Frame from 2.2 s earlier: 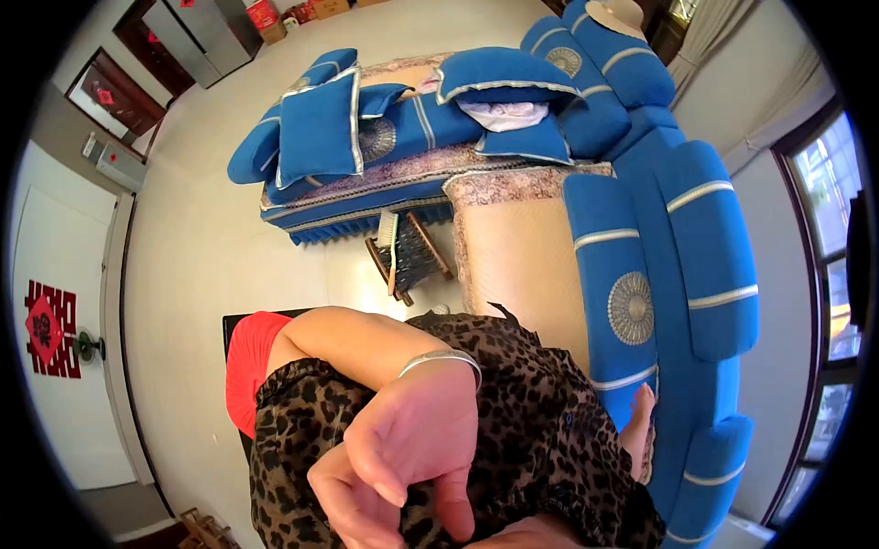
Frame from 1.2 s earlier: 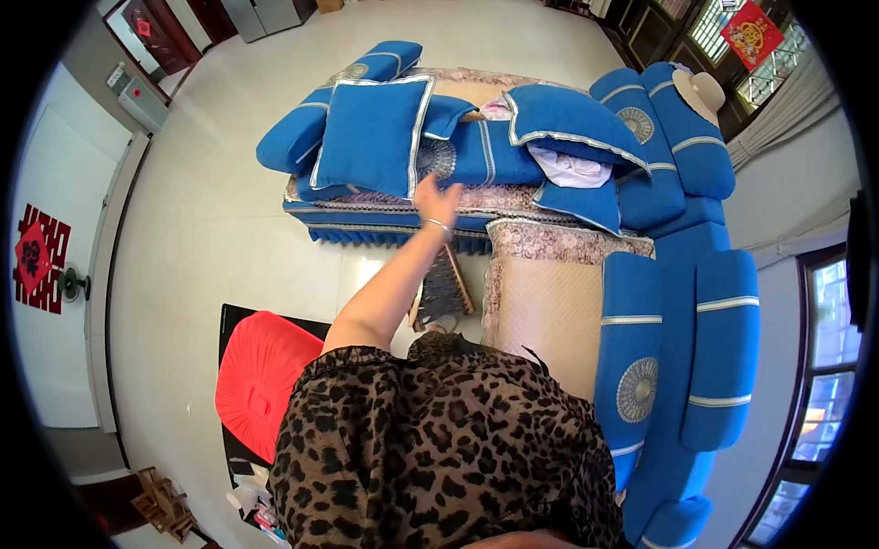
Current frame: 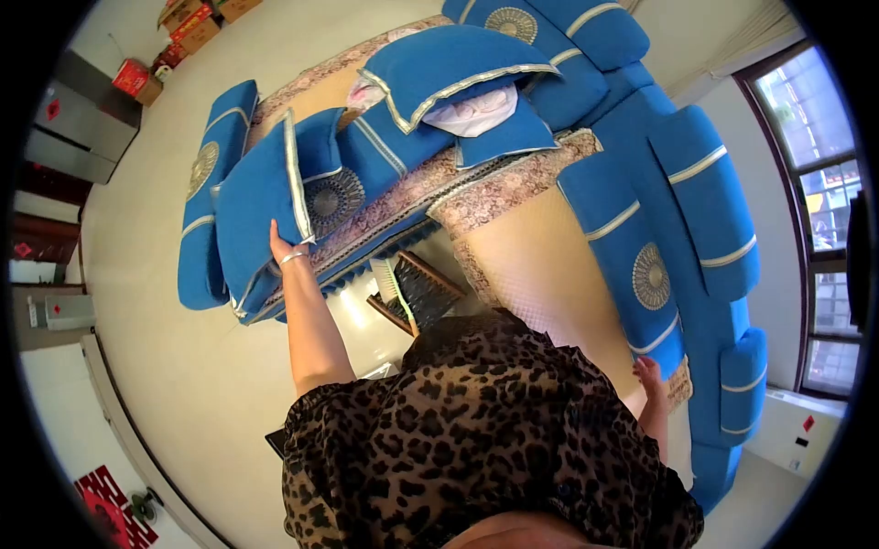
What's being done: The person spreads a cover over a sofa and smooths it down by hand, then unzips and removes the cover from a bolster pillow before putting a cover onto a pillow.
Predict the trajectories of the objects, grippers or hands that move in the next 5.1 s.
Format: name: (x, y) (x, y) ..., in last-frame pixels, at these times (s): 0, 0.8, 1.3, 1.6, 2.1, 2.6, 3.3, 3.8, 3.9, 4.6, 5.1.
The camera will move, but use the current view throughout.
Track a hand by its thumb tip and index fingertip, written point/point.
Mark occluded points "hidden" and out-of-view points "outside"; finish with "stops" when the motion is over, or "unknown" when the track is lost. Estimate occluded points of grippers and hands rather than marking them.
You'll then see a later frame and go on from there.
blue square throw pillow with silver trim: (260, 213) (581, 168) (597, 150) stops
blue square throw pillow with silver trim: (320, 141) (320, 141) (320, 141) (320, 141) (320, 141) (320, 141) (320, 141) (296, 156) (298, 162) (403, 161) (358, 181)
blue bolster cover with lace medallion: (338, 196) (338, 196) (338, 196) (338, 196) (338, 196) (338, 196) (334, 192) (328, 206) (328, 214) (501, 256) (497, 280)
left hand: (275, 219)/(285, 214) (647, 306)/(633, 251) (666, 325)/(682, 312) (720, 490)/(756, 481) (714, 495)/(750, 482) (430, 207)/(428, 215) (345, 194)/(349, 192) (340, 216)/(342, 214) (342, 227)/(345, 224) (483, 274)/(488, 269) (498, 287)/(506, 284)
right hand: (635, 359)/(634, 358) (663, 251)/(647, 241) (638, 229)/(634, 220) (587, 267)/(588, 265) (605, 290)/(606, 295) (621, 313)/(621, 316) (603, 347)/(604, 347) (587, 320)/(588, 319) (583, 305)/(583, 306) (658, 294)/(665, 282) (659, 392)/(669, 385)

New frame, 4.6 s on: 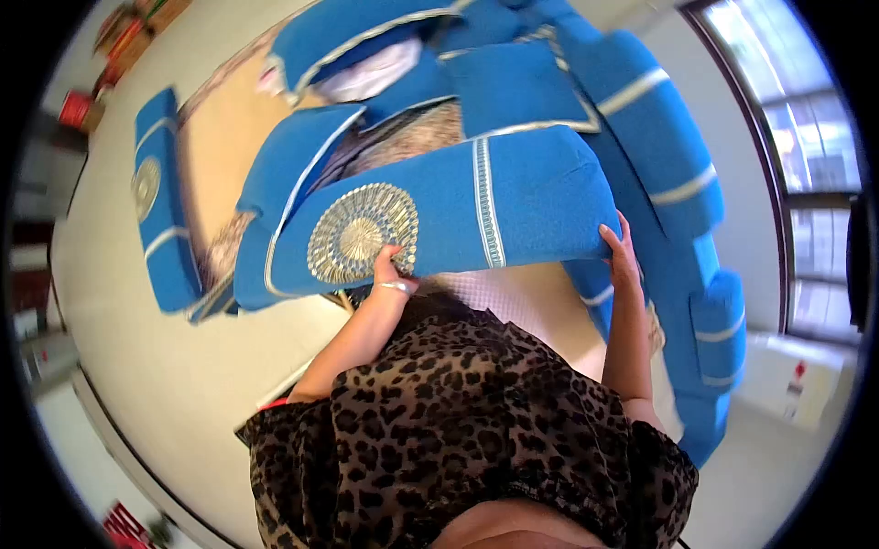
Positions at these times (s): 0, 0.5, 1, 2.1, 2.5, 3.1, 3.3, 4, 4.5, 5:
blue square throw pillow with silver trim: (291, 158) (272, 169) (292, 188) stops
blue bolster cover with lace medallion: (391, 226) (391, 250) (482, 291) (151, 385) (70, 353) (137, 367) (162, 370) (236, 312) (251, 314) (287, 303)
left hand: (405, 246)/(414, 239) (413, 256)/(425, 252) (482, 294)/(497, 300) (297, 236)/(277, 132) (198, 140)/outside unknown
right hand: (608, 231)/(618, 215) (629, 342)/(643, 330) (525, 330)/(555, 314) (593, 304)/(744, 252) (276, 186)/outside (254, 52)/(223, 18) (310, 42)/(308, 13) (412, 153)/(421, 172) (387, 162)/(393, 169) (366, 163)/(370, 168)

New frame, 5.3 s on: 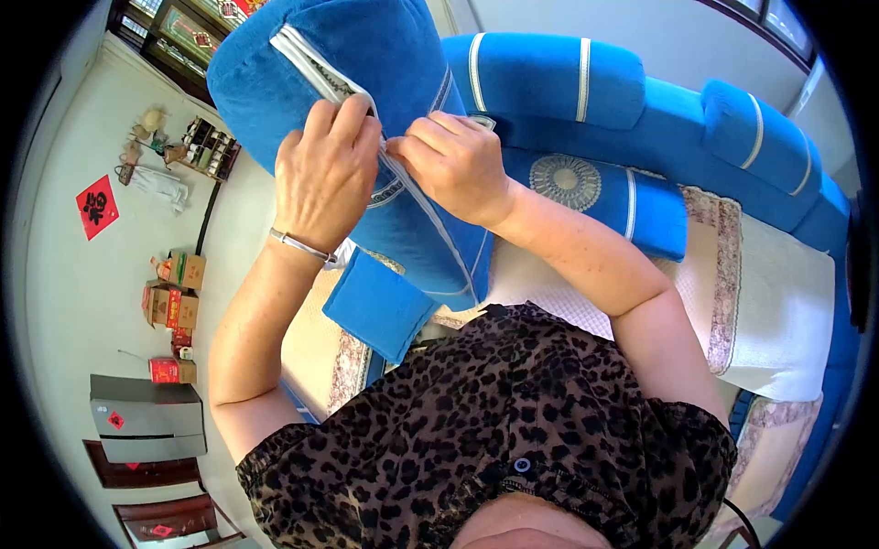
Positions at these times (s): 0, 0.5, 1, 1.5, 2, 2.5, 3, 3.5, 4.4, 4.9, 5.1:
blue bolster cover with lace medallion: (391, 172) (385, 159) (380, 159) (386, 146) (477, 167) (617, 239) (707, 274) (662, 285) (629, 271) (621, 266) (620, 260)
grey and white floral bolster insert: (330, 80) (379, 169) (356, 176) (377, 164) (438, 155) (599, 234) (705, 262) (653, 287) hidden hidden hidden
left hand: (367, 143)/(373, 129) (342, 146)/(344, 140) (442, 233)/(424, 228) (468, 246)/(459, 250) (496, 206)/(477, 215) (572, 189)/(549, 206) (600, 222)/(593, 242) (588, 264)/(587, 272) (609, 205)/(606, 207) (591, 277)/(586, 241) (594, 264)/(590, 230)
right hand: (401, 152)/(402, 148) (449, 234)/(446, 230) (454, 260)/(455, 256) (477, 268)/(477, 265) (522, 265)/(524, 264) (693, 324)/(693, 320) (802, 297)/(803, 298) (757, 315)/(765, 316) (755, 293)/(753, 310) (710, 284)/(726, 276) (678, 291)/(685, 258)

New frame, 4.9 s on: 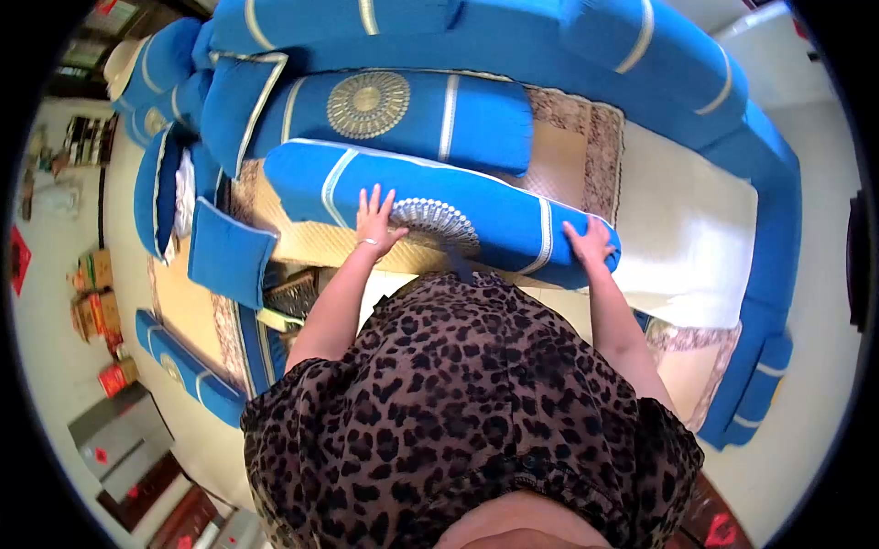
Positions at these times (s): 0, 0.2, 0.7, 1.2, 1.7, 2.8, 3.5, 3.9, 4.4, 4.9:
blue bolster cover with lace medallion: (437, 213) (435, 207) (431, 209) (432, 199) (435, 199) (432, 204) (374, 235) (353, 241) (373, 247) (346, 224)
grey and white floral bolster insert: hidden hidden hidden hidden hidden hidden hidden (371, 217) (342, 214) (341, 174)
left hand: (400, 229)/(390, 190) (403, 214)/(395, 177) (414, 264)/(396, 235) (391, 326)/(374, 318) (397, 279)/(381, 268) (393, 227)/(392, 196) (332, 226)/(326, 222) (306, 195)/(264, 197) (281, 227)/(262, 225) (277, 190)/(270, 171)
right hand: (563, 228)/(589, 218) (515, 238)/(528, 198) (513, 227)/(520, 190) (516, 205)/(524, 184) (523, 216)/(527, 190) (497, 205)/(507, 177) (389, 233)/(386, 217) (373, 258)/(372, 244) (353, 218)/(355, 210) (297, 198)/(298, 141)

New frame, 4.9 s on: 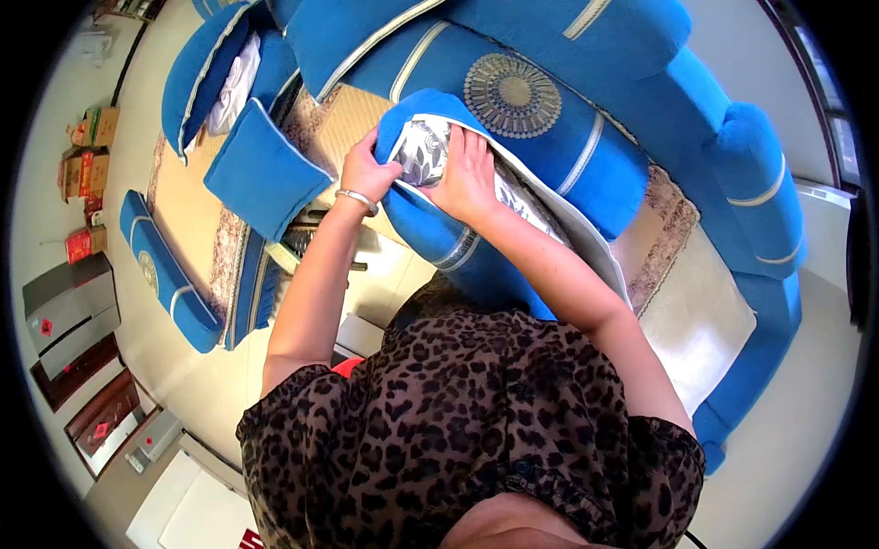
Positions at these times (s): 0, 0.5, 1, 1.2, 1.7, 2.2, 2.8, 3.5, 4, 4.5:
blue bolster cover with lace medallion: (474, 254) (554, 310) (661, 439) (686, 497) (699, 527) (717, 543) outside (749, 502) (789, 449) (756, 495)
grey and white floral bolster insert: (494, 192) (593, 266) (709, 428) (720, 487) (728, 516) (747, 525) hidden (778, 493) (773, 470) (761, 502)
left hand: (398, 163)/(393, 130) (540, 221)/(546, 140) (781, 328)/(818, 322) unknown
right hand: (422, 187)/(461, 121) (584, 175)/(585, 150) (794, 376)/(806, 354) (783, 457)/(800, 437) unknown

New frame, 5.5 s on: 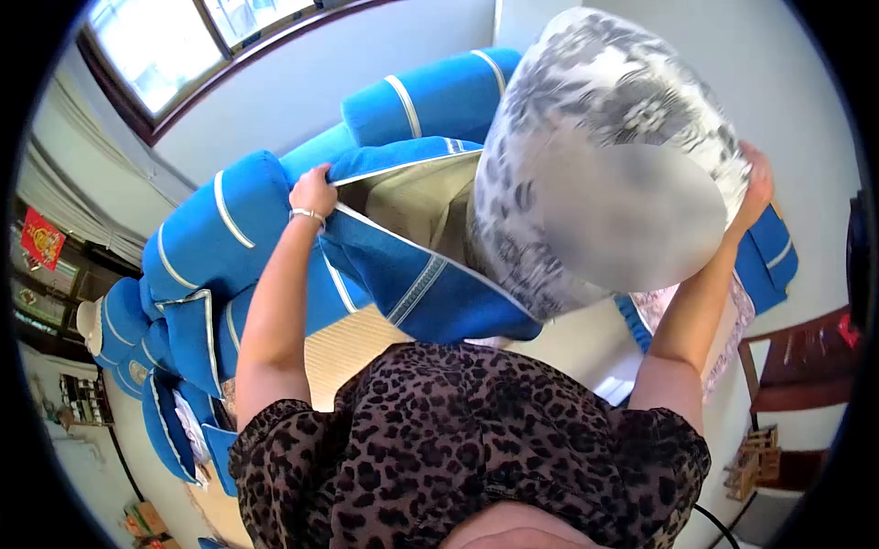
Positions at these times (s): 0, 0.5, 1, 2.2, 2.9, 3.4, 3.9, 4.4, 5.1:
blue bolster cover with lace medallion: (412, 261) (423, 268) (414, 284) (396, 305) (370, 309) (353, 295) (349, 294) (344, 296) (319, 304)
grey and white floral bolster insert: (597, 172) (591, 206) (565, 230) (498, 210) (568, 191) (559, 189) (616, 177) (437, 234) (401, 275)
left hand: (327, 181)/(331, 163) (366, 241)/(356, 227) (367, 219)/(364, 209) (360, 237)/(356, 216) (297, 220)/(299, 207) (311, 192)/(292, 175) (292, 197)/(272, 186) (293, 223)/(289, 199) (299, 219)/(291, 215)
right hand: (737, 154)/(733, 150) (754, 138)/(738, 127) (716, 143)/(745, 116) (573, 210)/(578, 202) (702, 172)/(704, 161) (761, 177)/(765, 156) (814, 148)/(814, 138) (529, 199)/(523, 186) (456, 264)/(461, 256)

